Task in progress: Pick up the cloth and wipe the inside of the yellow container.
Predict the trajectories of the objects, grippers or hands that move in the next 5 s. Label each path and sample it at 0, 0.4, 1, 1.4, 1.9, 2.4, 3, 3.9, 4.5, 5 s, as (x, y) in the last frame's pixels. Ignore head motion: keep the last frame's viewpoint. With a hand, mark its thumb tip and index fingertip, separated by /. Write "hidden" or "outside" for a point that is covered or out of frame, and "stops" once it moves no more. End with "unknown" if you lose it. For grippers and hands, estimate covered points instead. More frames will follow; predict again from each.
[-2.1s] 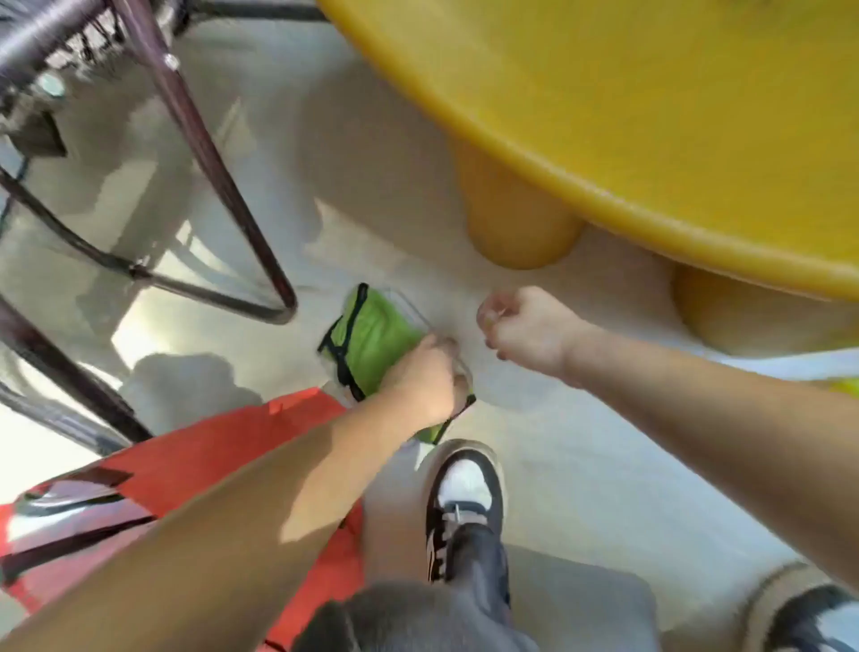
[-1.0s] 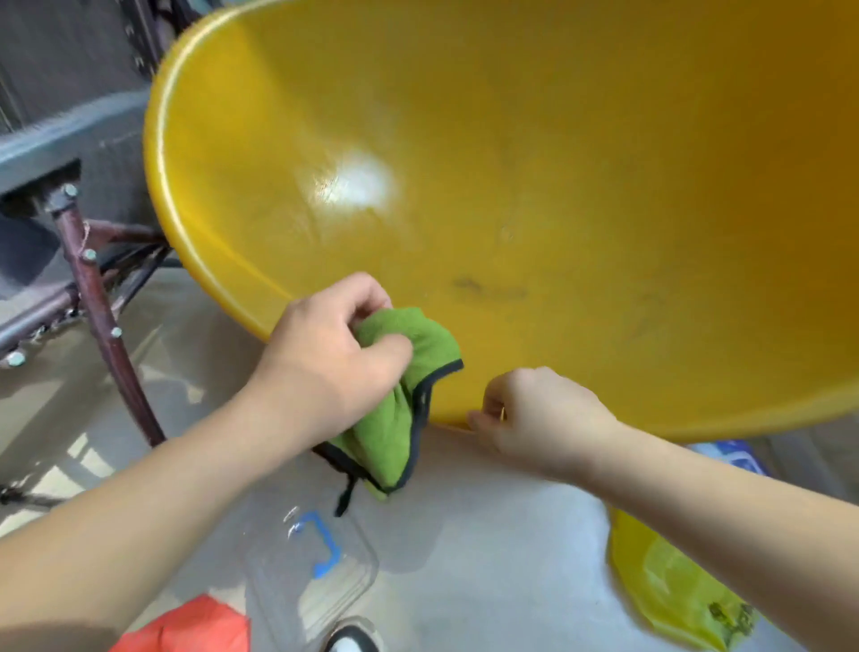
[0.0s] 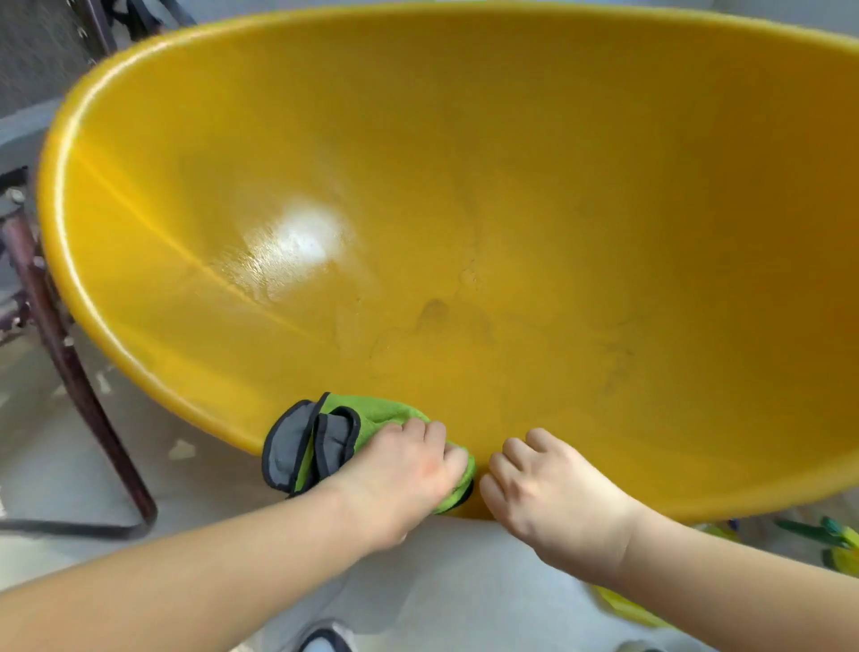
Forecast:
green cloth with black trim: (360, 444) (326, 434) (333, 328) (323, 275) (262, 326) (202, 303) (233, 253) (224, 334) (327, 356) (340, 364)
large yellow oval tub: (470, 255) (460, 273) stops
left hand: (396, 501)/(433, 461) (329, 374)/(344, 352) (153, 292)/(135, 231) (119, 303)/(48, 235) (118, 311)/(74, 245) (107, 308)/(86, 254) (98, 317)/(100, 262) (104, 323)/(104, 273) (242, 358)/(234, 306) (238, 361)/(233, 308)
right hand: (531, 503)/(530, 516) (431, 389)/(446, 414) (239, 366)/(264, 310) (233, 246)/(264, 230) (238, 327)/(287, 280) (146, 332)/(181, 281) (176, 278)/(202, 235) (177, 359)/(183, 310) (292, 372)/(298, 331) (312, 373)/(312, 336)

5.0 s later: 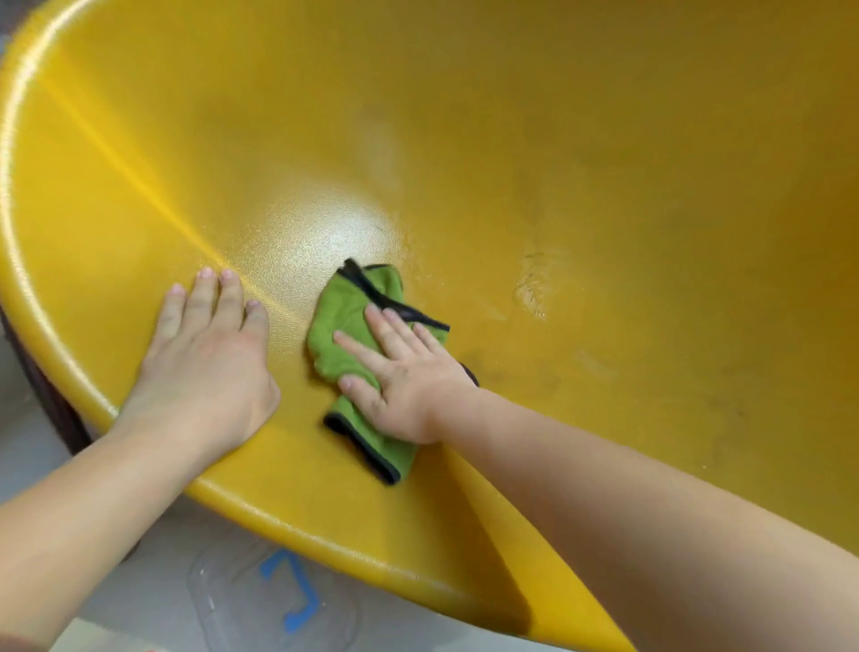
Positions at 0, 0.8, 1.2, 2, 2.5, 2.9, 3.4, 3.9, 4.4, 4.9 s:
green cloth with black trim: (380, 366) (531, 370) (500, 437) (517, 431) (537, 436) (716, 515) (618, 471) (736, 470) (738, 374) (804, 397)
left hand: (255, 355)/(251, 287) (369, 393)/(368, 340) (356, 402)/(366, 350) (381, 419)/(410, 375) (588, 430)/(548, 363) (815, 560)/(741, 449) (712, 478)/(682, 430) (825, 462)/(783, 406) (811, 388)/(764, 334) outside/(820, 351)
right hand: (347, 376)/(345, 327) (489, 389)/(493, 345) (467, 442)/(455, 380) (477, 462)/(469, 397) (796, 458)/(764, 429) (848, 513)/(835, 500) (855, 468)/outside outside outside outside

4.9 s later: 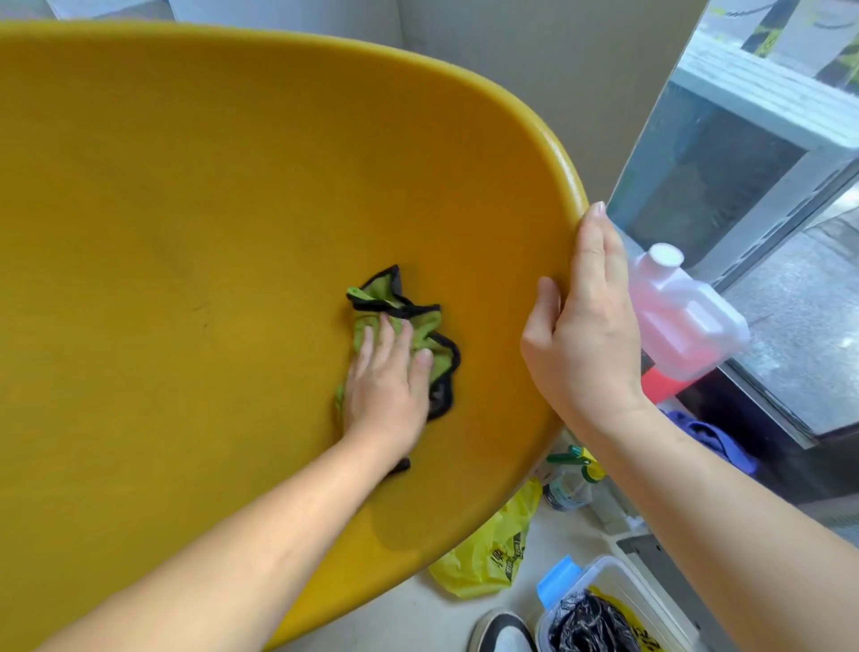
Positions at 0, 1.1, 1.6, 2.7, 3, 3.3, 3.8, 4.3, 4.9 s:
green cloth with black trim: (397, 360) (452, 205) (411, 350) (234, 358) (203, 283) (158, 306) (78, 220) (28, 382) outside
left hand: (427, 348)/(407, 320) (457, 230)/(439, 183) (438, 374)/(437, 327) (132, 376)/(126, 325) (71, 381)/(51, 340) (23, 370)/(35, 349) (17, 376)/outside outside outside
right hand: (552, 281)/(606, 210) (560, 219)/(572, 189) (499, 250)/(517, 175) (168, 422)/(206, 342) (137, 332)/(158, 271) (115, 378)/(112, 324) (67, 283)/(93, 205) (38, 425)/(23, 362) (29, 220)/outside

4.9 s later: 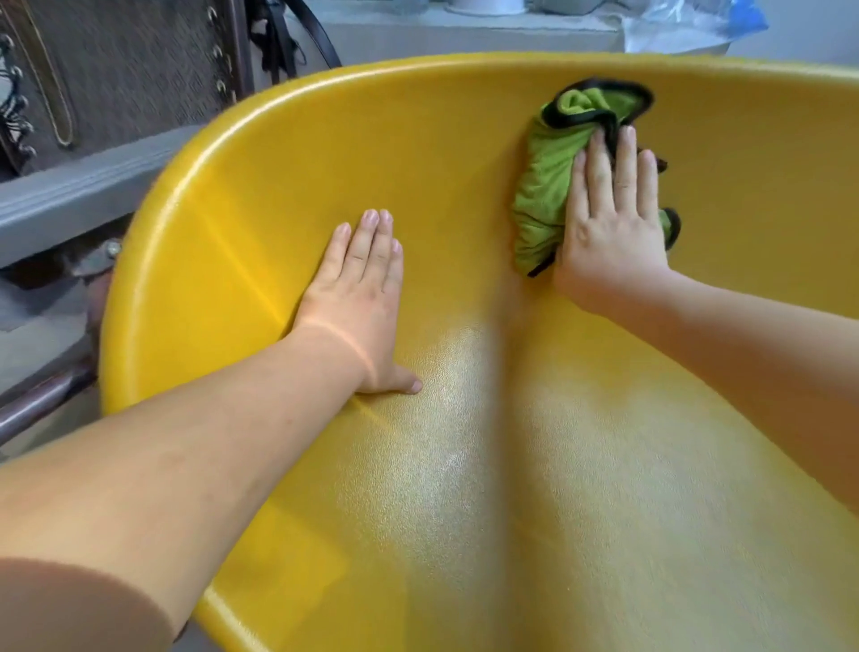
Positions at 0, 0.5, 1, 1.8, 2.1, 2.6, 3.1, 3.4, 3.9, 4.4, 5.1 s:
green cloth with black trim: (580, 177) (463, 204) (515, 333) (688, 373) (677, 327) outside outside outside outside outside (522, 426)
left hand: (430, 371)/(391, 227) (429, 373)/(386, 228) (425, 371)/(381, 229) (702, 445)/(666, 342) (695, 361)/(670, 290) outside (854, 299)/(854, 219) outside outside outside (501, 459)/(524, 404)
right hand: (563, 238)/(587, 154) (508, 252)/(461, 206) (515, 382)/(497, 325) (717, 395)/(704, 333) outside outside outside outside outside outside (799, 551)/(771, 515)

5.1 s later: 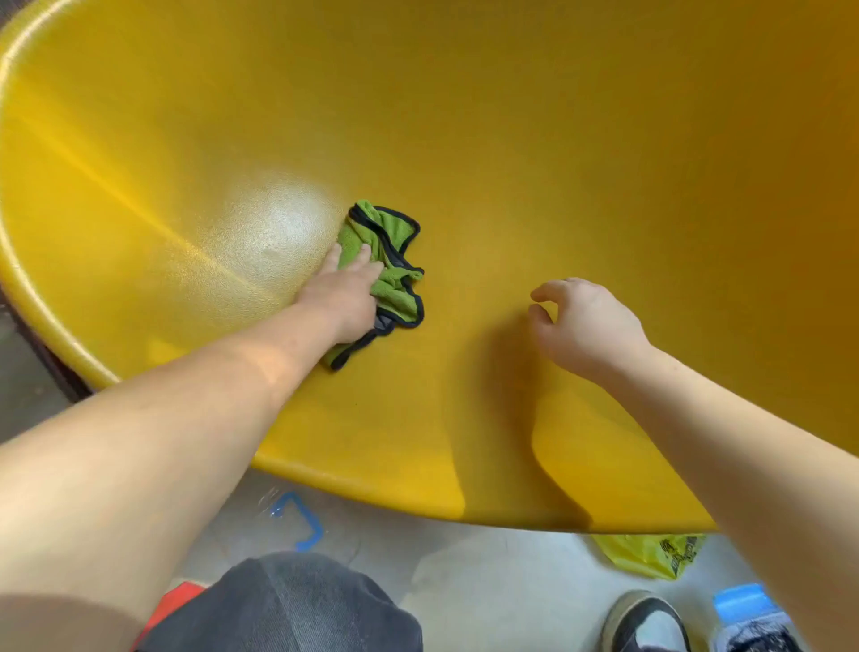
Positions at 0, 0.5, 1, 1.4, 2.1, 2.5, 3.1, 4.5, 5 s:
green cloth with black trim: (376, 276) (469, 300) (337, 382) (391, 340) (313, 245) (395, 339) (485, 100) (774, 257) (630, 432)
left hand: (361, 301)/(378, 260) (423, 306)/(461, 284) (362, 390)/(347, 351) (399, 345)/(399, 310) (311, 267)/(304, 235) (424, 330)/(406, 298) (527, 128)/(498, 80) (543, 336)/(558, 309) (494, 351)/(508, 319)
right hand: (535, 302)/(533, 291) (507, 277)/(504, 261) (443, 313)/(442, 312) (492, 306)/(488, 311) (422, 296)/(420, 285) (496, 277)/(494, 272) (641, 187)/(639, 192) (702, 293)/(712, 232) (545, 443)/(565, 397)

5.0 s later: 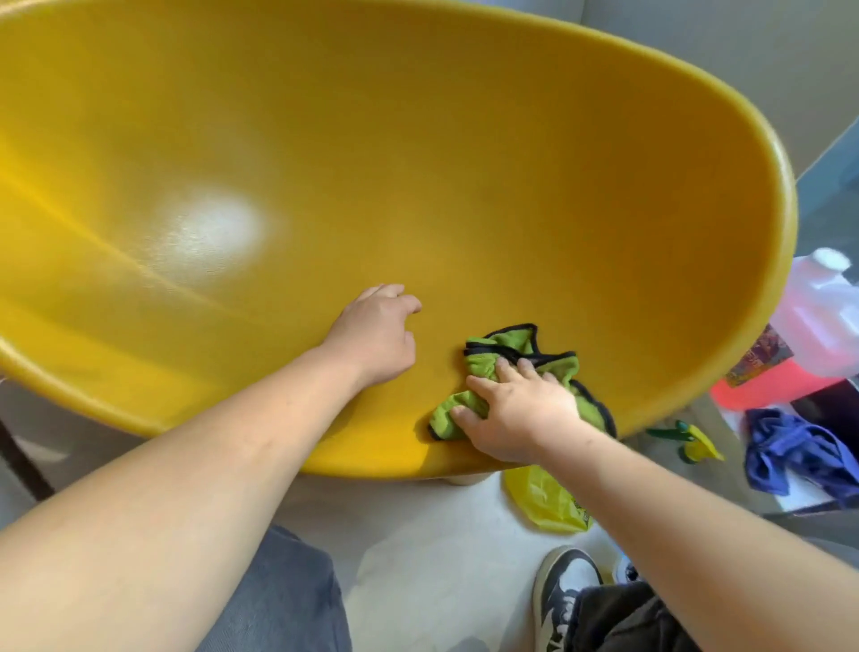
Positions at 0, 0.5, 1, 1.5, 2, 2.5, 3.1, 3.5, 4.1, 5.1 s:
green cloth with black trim: (517, 387) (447, 383) (121, 299) (167, 284) (0, 140) (254, 421) (594, 405) (711, 308) (620, 90) (124, 96)
left hand: (406, 332)/(417, 306) (499, 436)/(491, 392) (168, 347)/(186, 311) (159, 306)/(210, 275) (26, 187)/(56, 155) (261, 458)/(302, 391) (591, 451)/(610, 366) (690, 353)/(751, 286) (594, 103)/(664, 52) (151, 162)/(164, 95)
right hand: (451, 402)/(468, 368) (498, 308)/(489, 291) (355, 331)/(348, 332) (323, 304)/(315, 307) (242, 249)/(227, 251) (334, 337)/(329, 349) (667, 259)/(669, 222) (833, 217)/(749, 229) (693, 67)/(707, 50) (289, 194)/(294, 175)

